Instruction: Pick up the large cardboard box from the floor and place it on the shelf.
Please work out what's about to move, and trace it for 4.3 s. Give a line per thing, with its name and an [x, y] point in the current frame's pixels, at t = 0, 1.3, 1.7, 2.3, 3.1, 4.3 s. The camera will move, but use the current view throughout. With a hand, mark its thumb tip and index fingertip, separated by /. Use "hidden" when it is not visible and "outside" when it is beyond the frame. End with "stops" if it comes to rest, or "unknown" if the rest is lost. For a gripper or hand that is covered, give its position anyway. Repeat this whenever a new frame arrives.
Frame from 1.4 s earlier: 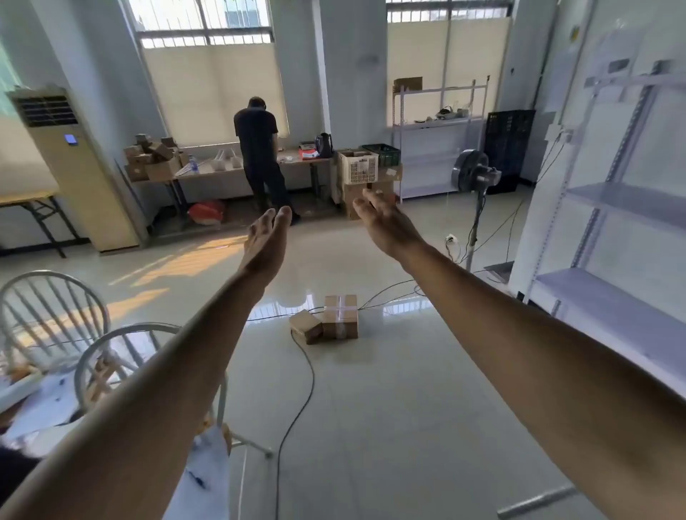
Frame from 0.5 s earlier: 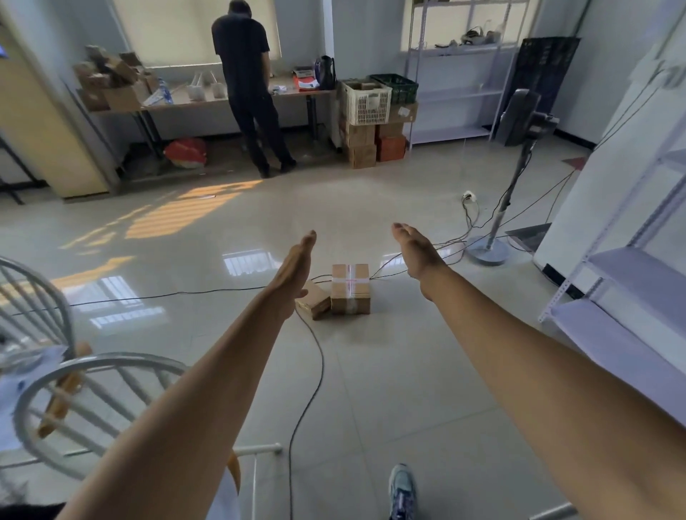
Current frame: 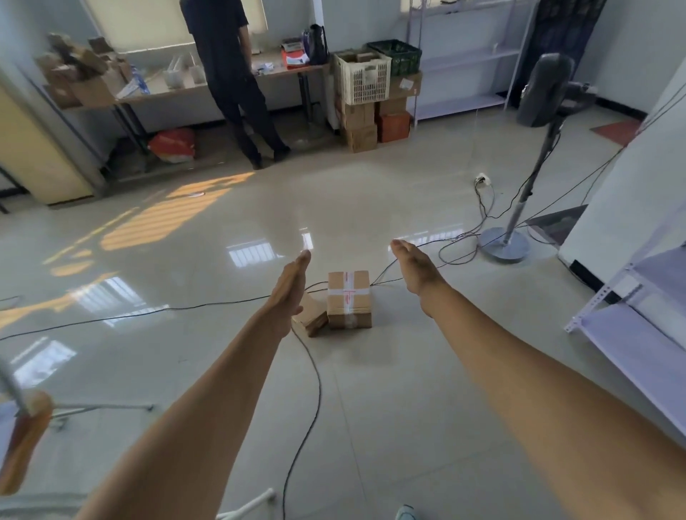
large taped cardboard box: [349, 298] [349, 298] [349, 298] [349, 298] [350, 292] [334, 108]
left hand: [307, 251]/[301, 258] [316, 214]/[313, 226] [326, 238]/[322, 248] [327, 276]/[325, 285] [321, 272]/[331, 285] [286, 103]/[301, 112]
right hand: [394, 240]/[396, 240] [362, 205]/[363, 213] [366, 232]/[368, 239] [369, 276]/[372, 285] [370, 267]/[367, 278] [378, 83]/[359, 99]

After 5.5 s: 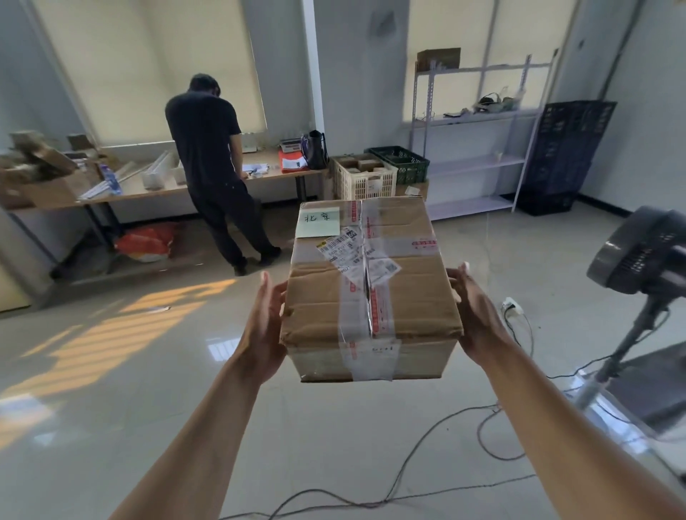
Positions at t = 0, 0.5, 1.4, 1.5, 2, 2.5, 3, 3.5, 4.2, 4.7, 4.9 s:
large taped cardboard box: [368, 287] [428, 284] outside outside hidden hidden hidden hidden hidden hidden hidden
left hand: [271, 277]/[310, 287] [331, 264]/[360, 259] outside outside unknown
right hand: [462, 267]/[430, 279] [547, 285]/[493, 279] unknown

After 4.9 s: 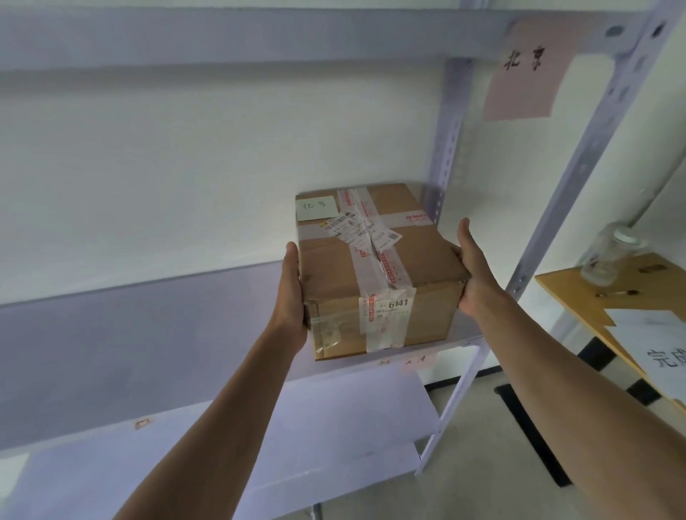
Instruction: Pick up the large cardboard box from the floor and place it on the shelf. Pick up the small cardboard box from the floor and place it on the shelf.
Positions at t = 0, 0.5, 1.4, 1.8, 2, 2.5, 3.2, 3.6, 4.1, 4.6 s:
large taped cardboard box: [377, 270] [389, 278] [402, 279] [402, 279] [402, 279] hidden hidden hidden hidden hidden
left hand: [291, 248]/[334, 250] [301, 263]/[345, 264] [262, 245]/[256, 240] [113, 322]/[124, 303] outside unknown
right hand: [462, 220]/[421, 242] [458, 229]/[421, 247] [456, 166]/[419, 175] [303, 192]/[272, 201] [168, 263]/[139, 270] unknown

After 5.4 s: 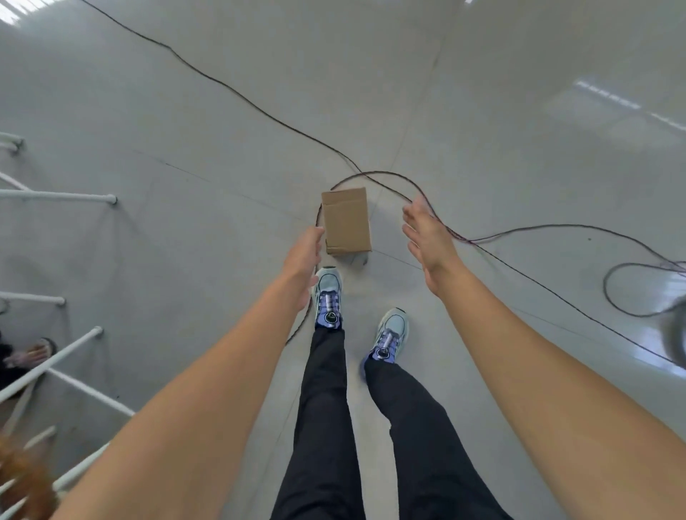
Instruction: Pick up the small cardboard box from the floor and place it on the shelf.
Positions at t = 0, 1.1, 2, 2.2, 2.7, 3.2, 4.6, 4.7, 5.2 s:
small cardboard box: [346, 221] [347, 223] [404, 105] [493, 16] hidden hidden hidden hidden hidden
left hand: [324, 230]/[323, 236] [325, 202]/[336, 213] [300, 67]/[348, 91] outside unknown
right hand: [414, 200]/[403, 207] [368, 193]/[354, 207] [535, 60]/[461, 79] outside unknown

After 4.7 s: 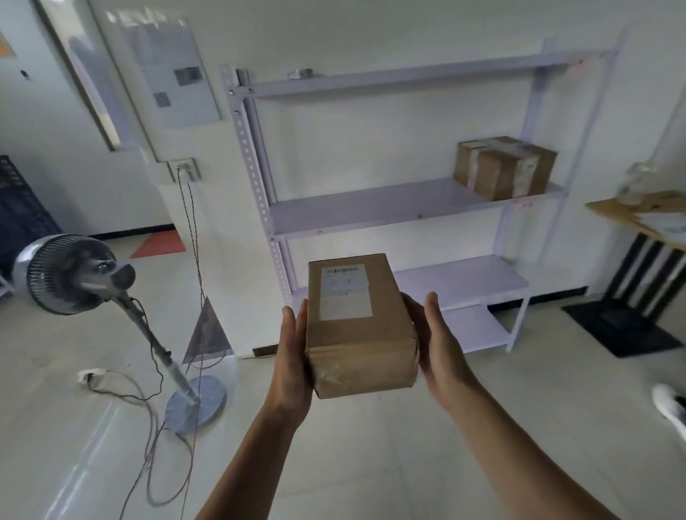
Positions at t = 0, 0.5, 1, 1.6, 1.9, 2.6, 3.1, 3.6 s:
small cardboard box: [360, 325] [407, 279] [452, 260] [527, 248] [532, 242] [528, 235] [518, 244] [498, 254]
left hand: [290, 311]/[330, 297] [353, 258]/[385, 255] [406, 236]/[422, 241] [490, 229]/[495, 235] [496, 226]/[501, 232] [501, 228]/[507, 231] [498, 238]/[499, 248] [485, 249]/[485, 257]
right hand: [429, 297]/[395, 295] [469, 264]/[440, 263] [512, 248]/[481, 249] [578, 233]/[548, 238] [575, 228]/[548, 235] [556, 222]/[538, 233] [537, 231]/[524, 243] [514, 248]/[505, 255]

